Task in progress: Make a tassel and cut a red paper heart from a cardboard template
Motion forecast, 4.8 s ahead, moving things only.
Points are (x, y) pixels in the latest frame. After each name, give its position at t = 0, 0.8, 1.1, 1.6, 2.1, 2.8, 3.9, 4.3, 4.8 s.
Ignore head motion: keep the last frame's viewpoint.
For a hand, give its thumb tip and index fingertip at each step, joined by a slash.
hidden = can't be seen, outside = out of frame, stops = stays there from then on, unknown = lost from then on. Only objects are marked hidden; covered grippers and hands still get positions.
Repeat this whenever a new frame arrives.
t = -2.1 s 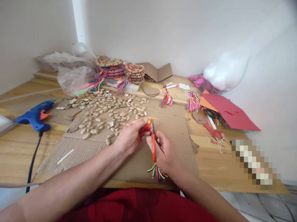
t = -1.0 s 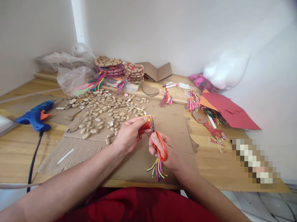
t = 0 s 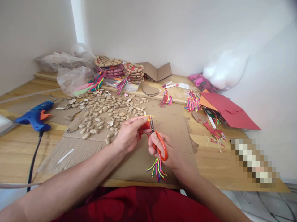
red-handled scissors: (157, 139) (157, 139) (158, 139) (158, 138) (170, 128) (185, 126) (193, 125) stops
red cord tassel: (145, 126) (144, 126) (145, 126) (144, 127) (148, 121) (147, 125) (153, 130) (155, 131) (151, 128)
short yellow binding cord: (149, 120) (148, 120) (149, 120) (149, 121) (152, 120) (155, 124) (158, 131) (160, 130) (159, 128)
left hand: (150, 118)/(149, 119) (150, 118)/(150, 121) (150, 118)/(150, 120) (150, 120)/(150, 122) (154, 123)/(152, 116) (155, 127)/(155, 124) (155, 130)/(156, 131) (157, 131)/(158, 133) (158, 129)/(156, 128)
right hand: (152, 133)/(151, 146) (153, 132)/(151, 146) (154, 131)/(151, 145) (155, 130)/(152, 144) (165, 128)/(167, 130) (185, 119)/(182, 119) (164, 130)/(163, 131) (162, 129)/(162, 131) (164, 126)/(163, 128)

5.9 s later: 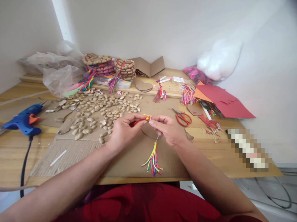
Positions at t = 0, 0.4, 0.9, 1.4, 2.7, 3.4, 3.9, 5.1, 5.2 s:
red cord tassel: (140, 121) (141, 122) (143, 126) (139, 133) (140, 123) stops
left hand: (148, 122)/(147, 118) (147, 123)/(147, 121) (150, 123)/(150, 122) (149, 124)/(147, 127) (147, 122)/(144, 121) (147, 124)/(144, 123) (145, 124)/(144, 124) stops

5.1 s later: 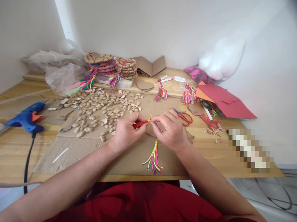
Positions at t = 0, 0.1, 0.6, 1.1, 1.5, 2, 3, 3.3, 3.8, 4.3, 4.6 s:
short yellow binding cord: (149, 120) (150, 121) (154, 121) (153, 119) (156, 118) (159, 114) (174, 111) (183, 114) (177, 118) (178, 120) (180, 121)
left hand: (146, 123)/(145, 124) (146, 124)/(145, 125) (148, 125)/(149, 128) (150, 121)/(146, 119) (151, 123)/(149, 120) (149, 120)/(146, 118) (146, 116)/(147, 114) (148, 116)/(147, 115) (148, 118)/(148, 116) stops
right hand: (154, 121)/(154, 124) (154, 122)/(154, 125) (158, 117)/(159, 119) (155, 117)/(157, 120) (161, 115)/(162, 118) (167, 109)/(169, 112) (186, 98)/(185, 105) (186, 100)/(189, 101) (178, 112)/(176, 111) (178, 117)/(175, 118) (179, 115)/(179, 117)

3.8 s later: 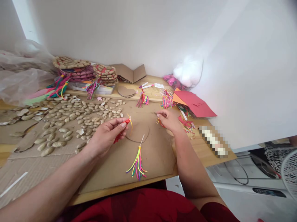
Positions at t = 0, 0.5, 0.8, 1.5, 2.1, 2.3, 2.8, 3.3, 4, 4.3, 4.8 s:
red cord tassel: (123, 126) (124, 127) (124, 127) (124, 129) (124, 128) (124, 128) (123, 133) (126, 136) (131, 136) (130, 139) (134, 135)
short yellow binding cord: (158, 121) (159, 123) (160, 124) (190, 130) stops
left hand: (129, 124)/(129, 122) (129, 124)/(130, 122) (130, 125)/(130, 123) (130, 126)/(130, 123) (130, 125)/(131, 124) (130, 125)/(132, 123) (129, 125)/(132, 124) (132, 127)/(131, 127) (132, 127)/(138, 130) (136, 132)/(137, 139) (134, 130)/(140, 132)
right hand: (158, 115)/(156, 115) (159, 120)/(156, 122) (160, 119)/(159, 120) (190, 120)/(190, 123) (159, 121)/(158, 122) (159, 120)/(158, 123) (176, 120)/(175, 122) (130, 126)/(129, 122) (135, 122)/(136, 128) (135, 122)/(136, 127) (140, 118)/(139, 124)

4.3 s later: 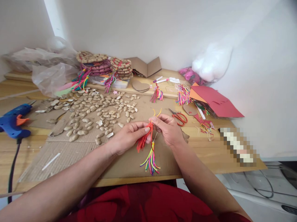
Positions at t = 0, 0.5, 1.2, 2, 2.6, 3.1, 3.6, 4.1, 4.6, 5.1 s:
red cord tassel: (146, 134) (150, 131) (147, 133) (148, 124) (148, 122) (146, 123) stops
left hand: (153, 128)/(153, 135) (150, 125)/(156, 128) (151, 126)/(152, 123) (145, 120)/(146, 121) (146, 120)/(147, 122) (145, 117)/(144, 121) (144, 117)/(142, 121) (143, 116)/(140, 123) (142, 115)/(138, 124) (140, 113)/(140, 119)
right hand: (152, 118)/(152, 123) (157, 114)/(155, 120) (151, 117)/(150, 123) (150, 125)/(147, 117) (147, 125)/(149, 121) (147, 126)/(148, 125) (146, 127)/(147, 125) (145, 126)/(147, 126) (145, 127)/(147, 126) (147, 126)/(146, 124)

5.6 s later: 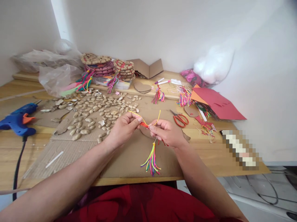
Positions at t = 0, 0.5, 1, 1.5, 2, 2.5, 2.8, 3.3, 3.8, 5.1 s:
red cord tassel: (146, 125) (148, 124) (148, 129) (148, 126) (146, 125) (147, 125) (145, 121) (148, 127) (154, 120) (154, 120)
left hand: (146, 118)/(140, 121) (148, 119)/(146, 123) (150, 125)/(147, 128) (150, 123)/(148, 126) (143, 114)/(145, 122) (145, 119)/(142, 120) (142, 113)/(142, 114) (150, 129)/(151, 127) (149, 124)/(146, 131) (148, 127)/(149, 114)
right hand: (148, 126)/(149, 130) (149, 126)/(151, 127) (149, 132)/(147, 139) (148, 127)/(150, 129) (149, 127)/(152, 131) (149, 129)/(150, 133) (152, 125)/(150, 130) (149, 128)/(150, 135) (163, 115)/(162, 123) (149, 122)/(151, 125)

